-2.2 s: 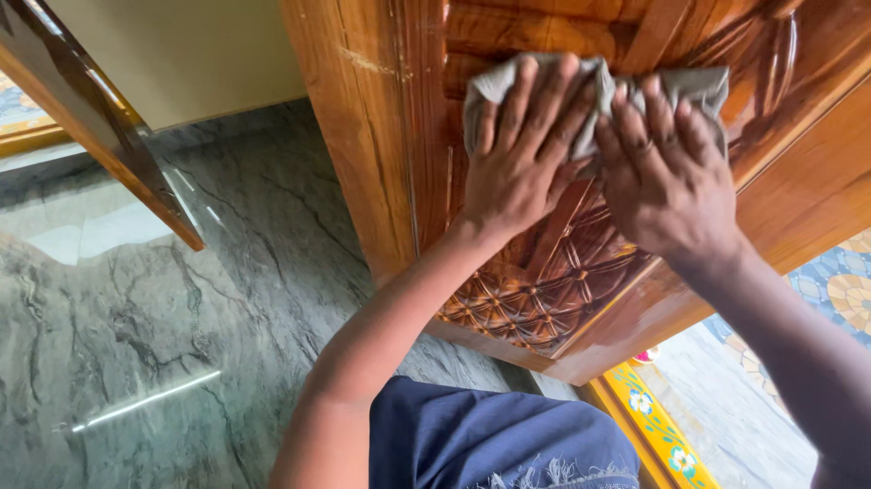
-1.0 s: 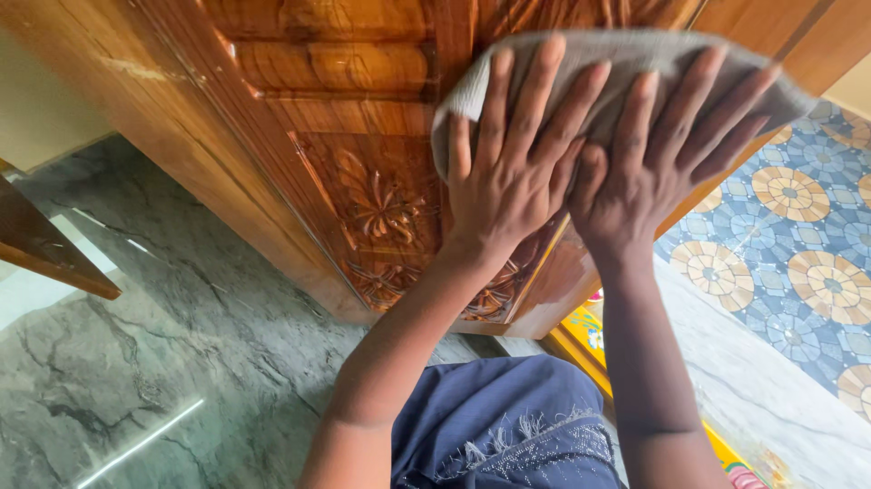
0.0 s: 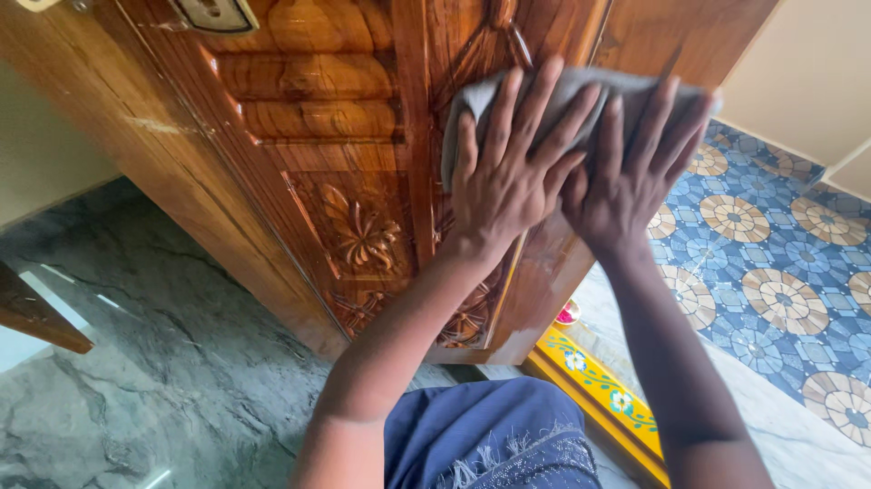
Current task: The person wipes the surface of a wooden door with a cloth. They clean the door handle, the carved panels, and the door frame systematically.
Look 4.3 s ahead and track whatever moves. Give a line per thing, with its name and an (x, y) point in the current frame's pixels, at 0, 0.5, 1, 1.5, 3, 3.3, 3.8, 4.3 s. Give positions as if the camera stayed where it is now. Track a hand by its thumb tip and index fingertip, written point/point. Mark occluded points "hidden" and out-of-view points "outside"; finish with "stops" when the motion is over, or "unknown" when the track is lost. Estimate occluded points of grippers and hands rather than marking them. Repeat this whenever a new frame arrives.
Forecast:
gray cleaning cloth: (578, 120) (632, 41) (647, 107) (628, 173) (471, 165) (416, 275) (256, 218) (419, 91)
left hand: (588, 148)/(596, 87) (634, 47)/outside (660, 146)/(678, 77) (587, 216)/(611, 177) (433, 201)/(442, 161) (409, 295)/(398, 270) (259, 248)/(201, 228) (422, 154)/(411, 62)
right hand: (578, 151)/(615, 96) (705, 21)/outside (684, 124)/(766, 53) (630, 194)/(691, 141) (457, 181)/(505, 124) (410, 290)/(420, 259) (250, 248)/(184, 217) (460, 117)/(496, 58)

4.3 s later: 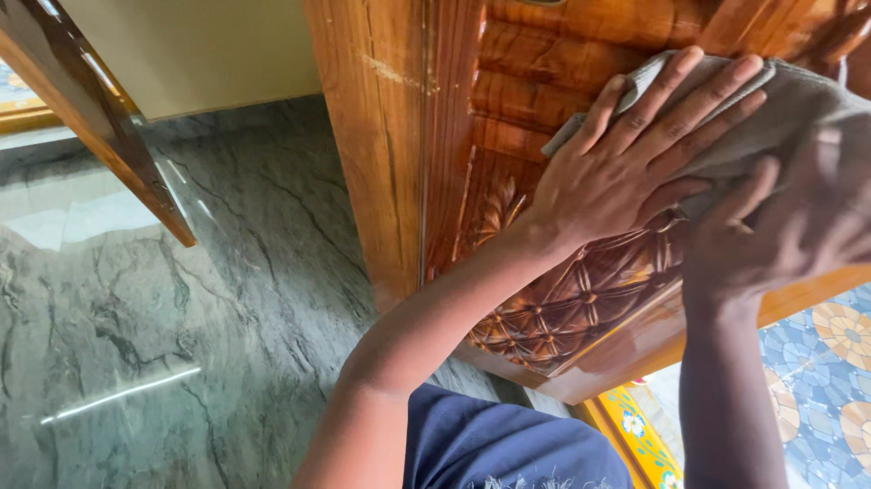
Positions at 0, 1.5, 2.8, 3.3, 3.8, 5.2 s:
gray cleaning cloth: (728, 129) (500, 290) (583, 317) (781, 121) (739, 89) (548, 339)
left hand: (709, 183)/(747, 105) (502, 312)/(483, 277) (567, 341)/(576, 308) (730, 170)/(747, 112) (821, 181)/(860, 118) (522, 348)/(543, 335)
right hand: (754, 163)/(819, 124) (516, 311)/(508, 286) (575, 338)/(593, 314) (765, 159)/(827, 104) (812, 167)/(817, 153) (527, 357)/(558, 336)

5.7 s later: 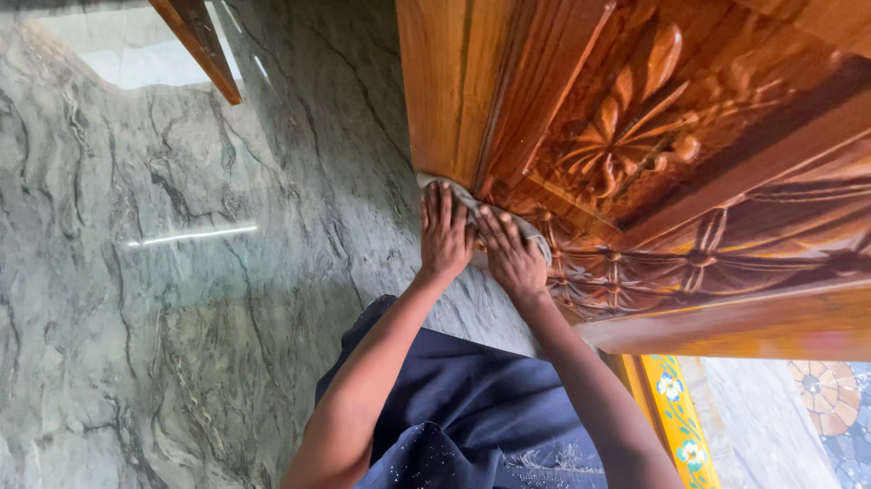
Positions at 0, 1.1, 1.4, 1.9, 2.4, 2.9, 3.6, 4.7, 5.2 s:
gray cleaning cloth: (479, 217) (494, 216) (484, 216) (567, 5) outside outside (599, 303) outside (619, 306)
left hand: (472, 223)/(461, 196) (487, 224)/(466, 193) (475, 223)/(455, 203) (548, 35)/outside outside outside (566, 306)/(591, 292) outside (585, 307)/(619, 301)
right hand: (497, 242)/(482, 214) (498, 245)/(493, 214) (506, 245)/(489, 215) (601, 69)/(585, 9) outside outside (606, 329)/(616, 312) outside (604, 318)/(627, 307)

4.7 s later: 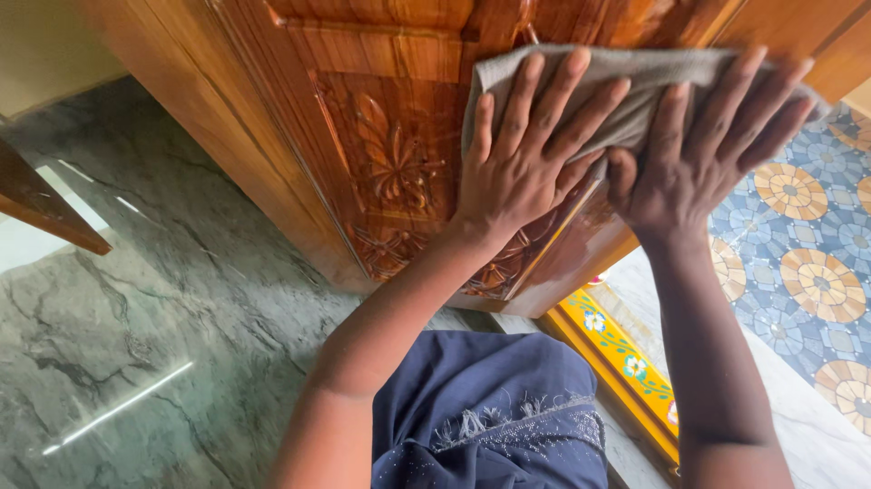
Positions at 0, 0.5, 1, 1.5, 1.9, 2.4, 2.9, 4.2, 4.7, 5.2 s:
gray cleaning cloth: (640, 98) (524, 272) (626, 154) (629, 170) (631, 184) (527, 276) (675, 104) outside outside (678, 2)
left hand: (601, 145)/(619, 87) (496, 284)/(517, 267) (602, 206)/(615, 153) (744, 34)/outside (610, 226)/(622, 184) (523, 301)/(517, 269) (667, 186)/(669, 73) (147, 24)/outside outside unknown
right hand: (622, 158)/(682, 82) (520, 287)/(533, 270) (608, 178)/(651, 130) (808, 6)/outside (628, 198)/(679, 165) (524, 288)/(543, 267) (630, 124)/(715, 75) (185, 36)/outside (619, 29)/outside outside

